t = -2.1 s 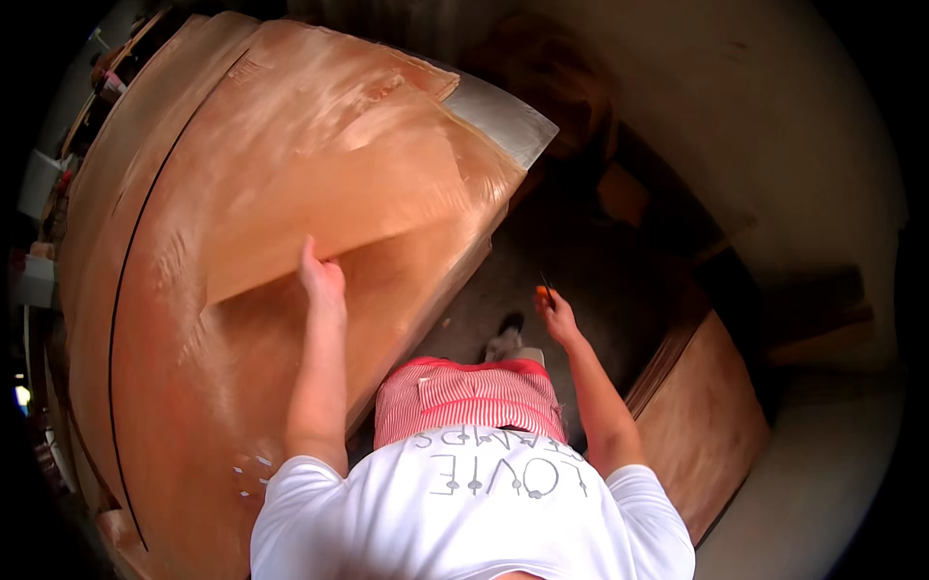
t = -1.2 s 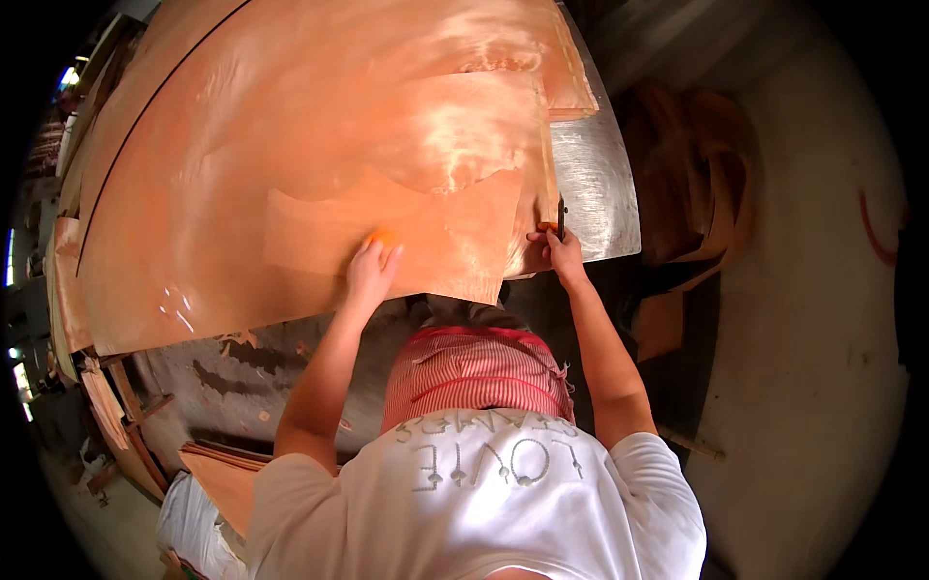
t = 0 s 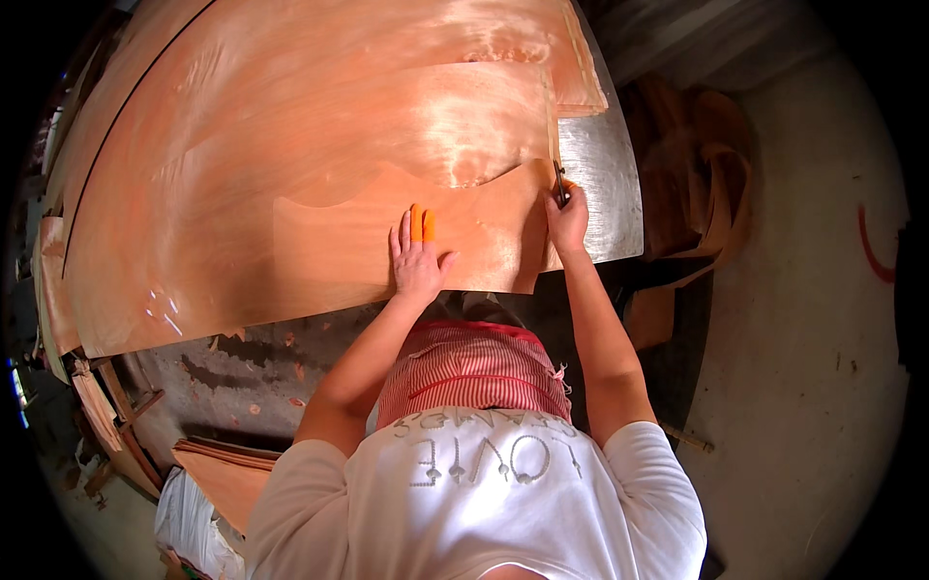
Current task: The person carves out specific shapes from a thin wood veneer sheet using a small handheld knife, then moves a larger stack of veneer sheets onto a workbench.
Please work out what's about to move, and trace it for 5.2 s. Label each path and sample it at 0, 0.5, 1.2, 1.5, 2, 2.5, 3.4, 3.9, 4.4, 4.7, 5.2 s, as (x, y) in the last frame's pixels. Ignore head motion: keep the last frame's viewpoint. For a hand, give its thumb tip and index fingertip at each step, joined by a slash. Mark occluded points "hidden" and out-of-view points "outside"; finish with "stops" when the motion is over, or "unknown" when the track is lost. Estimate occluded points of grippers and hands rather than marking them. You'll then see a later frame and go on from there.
small black utility knife: (559, 187) (504, 224) (442, 230) (494, 250) (556, 218) (446, 190) (541, 240) (545, 257) (566, 194) (539, 233) (518, 184)
left hand: (454, 254)/(428, 215) (412, 212)/(399, 183) (413, 206)/(402, 182) (426, 210)/(404, 183) (424, 211)/(401, 184) (428, 210)/(406, 189) (446, 220)/(440, 210) (446, 219)/(446, 191) (447, 219)/(447, 192) (431, 208)/(398, 177) (430, 206)/(391, 175)
right hand: (551, 192)/(560, 185) (501, 241)/(504, 229) (458, 256)/(447, 233) (517, 266)/(503, 253) (584, 218)/(555, 216) (475, 186)/(454, 186) (554, 264)/(548, 248) (550, 283)/(550, 258) (544, 212)/(554, 201) (524, 249)/(528, 231) (513, 222)/(505, 217)

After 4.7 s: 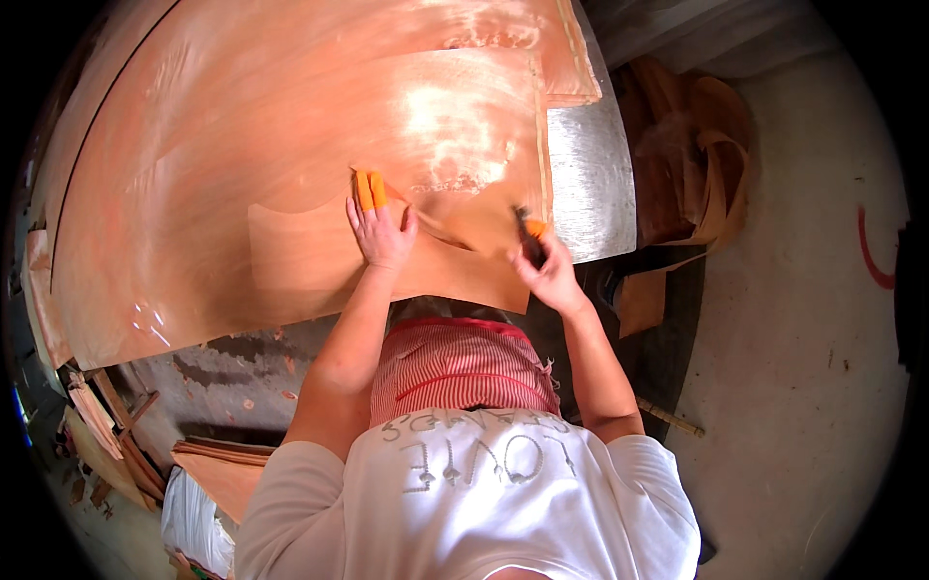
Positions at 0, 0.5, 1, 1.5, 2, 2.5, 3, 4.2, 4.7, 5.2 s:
small black utility knife: (528, 236) (505, 179) (509, 188) (516, 195) (510, 194) (517, 180) (492, 202) (301, 232) (292, 241) (297, 239)
veneer offcut with scalloped edge: (389, 246) (385, 243) (370, 261) (195, 104) (228, 156) stops
pale leaf-shaped veneer patch: hidden (467, 226) (438, 212) (425, 222) (366, 263) stops
left hand: (412, 207)/(376, 176) (411, 206)/(368, 175) (328, 302)/(330, 282) (195, 127)/(184, 119) (242, 307)/(214, 299) (248, 303)/(220, 295) (256, 305)/(216, 294) unknown
right hand: (512, 254)/(516, 235) (501, 219)/(491, 213) (506, 202)/(491, 208) (511, 203)/(498, 205) (500, 204)/(498, 203) (510, 188)/(515, 189) (489, 210)/(495, 205) (303, 240)/(305, 228) (292, 248)/(294, 239) (298, 246)/(297, 233)

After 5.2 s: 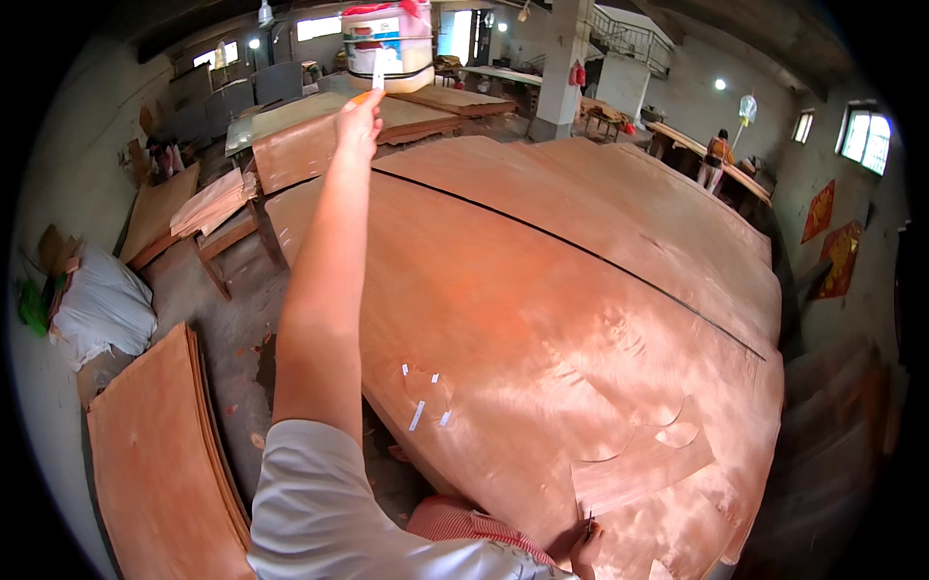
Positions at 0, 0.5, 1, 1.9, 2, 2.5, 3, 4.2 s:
small black utility knife: (589, 526) (591, 526) (589, 527) (587, 525) (591, 526) (591, 525) (595, 528) (615, 576)
white paper tape strip: (379, 70) (370, 146) (359, 148) (379, 209) (379, 209) (391, 209) (385, 203) (673, 555)
left hand: (379, 89)/(374, 96) (368, 204)/(367, 210) (347, 231)/(353, 239) (317, 269)/(327, 264) (323, 235)/(333, 233) (381, 188)/(390, 188) (371, 171)/(380, 170) (628, 526)/(631, 526)
right hand: (587, 530)/(591, 524) (587, 531)/(591, 523) (588, 532)/(593, 523) (586, 529)/(591, 522) (589, 530)/(595, 523) (588, 530)/(593, 524) (592, 535)/(598, 526) outside/(617, 578)

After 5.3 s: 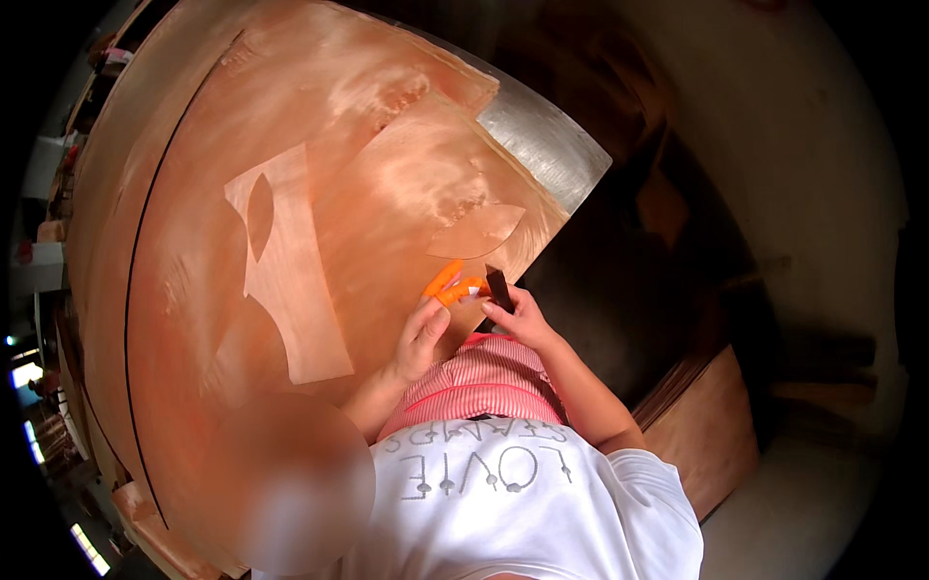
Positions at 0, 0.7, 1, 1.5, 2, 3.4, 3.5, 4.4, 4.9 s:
small black utility knife: (499, 290) (562, 279) (573, 248) (547, 219) (556, 244) (544, 288) (543, 288) (542, 283) (515, 268)
white paper tape strip: (473, 291) (555, 286) (554, 252) (530, 224) (537, 239) (522, 291) (521, 290) (517, 285) (494, 278)
left hand: (448, 315)/(463, 288) (512, 262)/(507, 229) (523, 273)/(517, 232) (524, 269)/(519, 229) (523, 272)/(526, 229) (453, 253)/(451, 234) (453, 255)/(451, 235) (389, 252)/(374, 224) (447, 290)/(437, 256)
right hand: (483, 305)/(475, 294) (549, 291)/(551, 298) (556, 256)/(557, 261) (532, 230)/(534, 240) (549, 255)/(551, 260) (530, 298)/(530, 302) (529, 299)/(529, 302) (524, 290)/(523, 297) (498, 279)/(498, 285)

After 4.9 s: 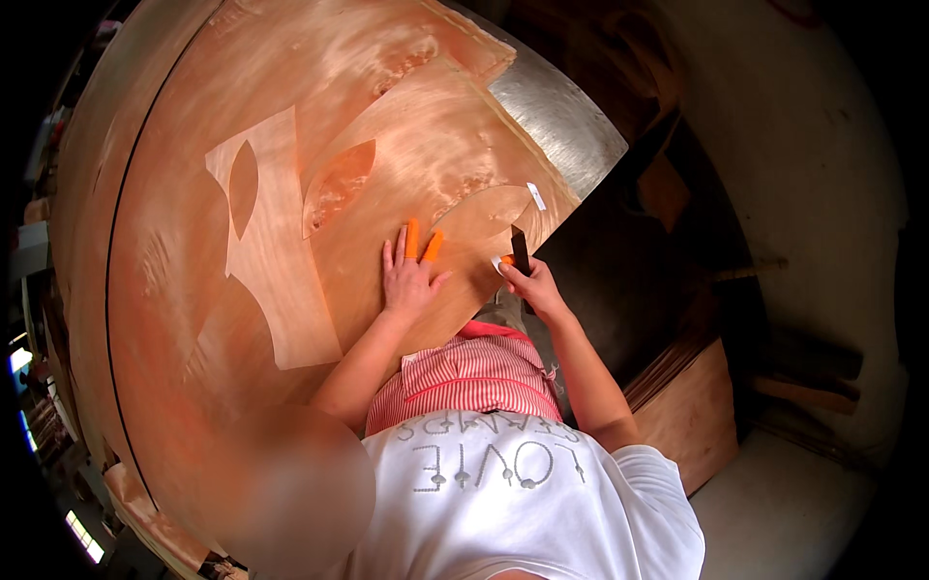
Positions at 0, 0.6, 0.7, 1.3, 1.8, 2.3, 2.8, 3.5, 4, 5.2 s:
small black utility knife: (521, 255) (504, 248) (504, 247) (500, 218) (497, 196) (493, 195) (541, 220) (544, 215) (537, 230) (455, 217)
white paper tape strip: (498, 264) (481, 258) (480, 257) (476, 223) (473, 198) (477, 212) (521, 222) (518, 217) (521, 243) (438, 231)

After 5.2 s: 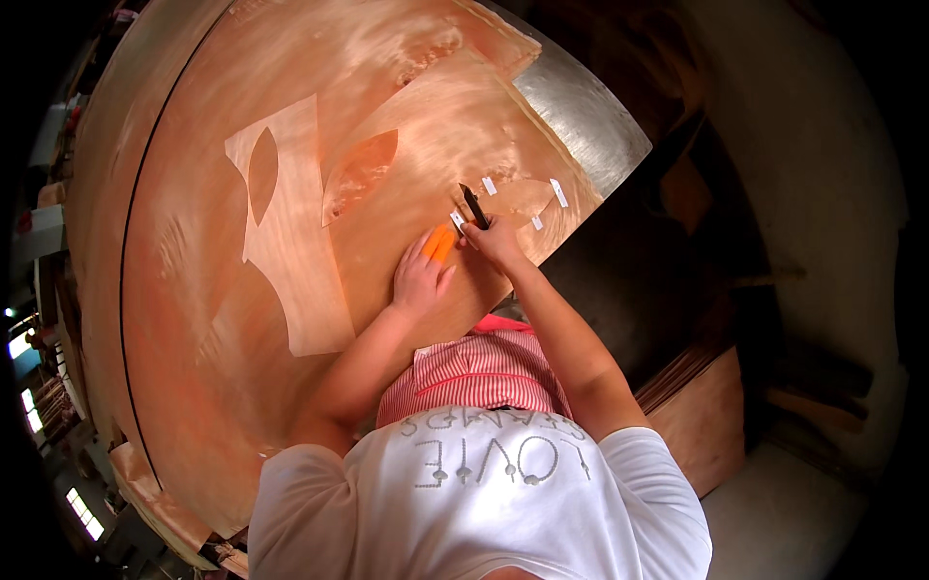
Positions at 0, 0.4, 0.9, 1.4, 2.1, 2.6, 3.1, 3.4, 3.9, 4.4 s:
small black utility knife: (476, 210) (512, 229) (507, 278) (485, 294) (480, 288) (464, 296) (469, 288) (468, 286) (410, 298) (276, 370)
veneer offcut with scalloped edge: (292, 229) (292, 229) (292, 229) (292, 229) (294, 226) (240, 182) (245, 197) stops
reddish leaf-shaped veneer scrap: (360, 174) (360, 174) (360, 174) (348, 168) (181, 224) stops
white paper tape strip: (459, 223) (468, 240) (467, 232) (467, 232) (467, 232) (467, 232) (467, 232) (467, 232) (467, 232) hidden
left hand: (456, 275)/(449, 242) (469, 270)/(462, 229) (401, 234)/(380, 203) (339, 195)/(331, 193) (323, 269)/(283, 253) (250, 186)/(222, 173) (385, 387)/(351, 369) (426, 437)/(403, 427) (472, 485)/(458, 482) (434, 528)/(431, 526)
right hand: (464, 225)/(465, 231) (501, 239)/(494, 247) (519, 284)/(507, 268) (500, 298)/(484, 286) (490, 291)/(476, 280) (465, 294)/(440, 280) (462, 288)/(438, 272) (458, 281)/(434, 265) (419, 300)/(396, 286) (283, 378)/(267, 366)

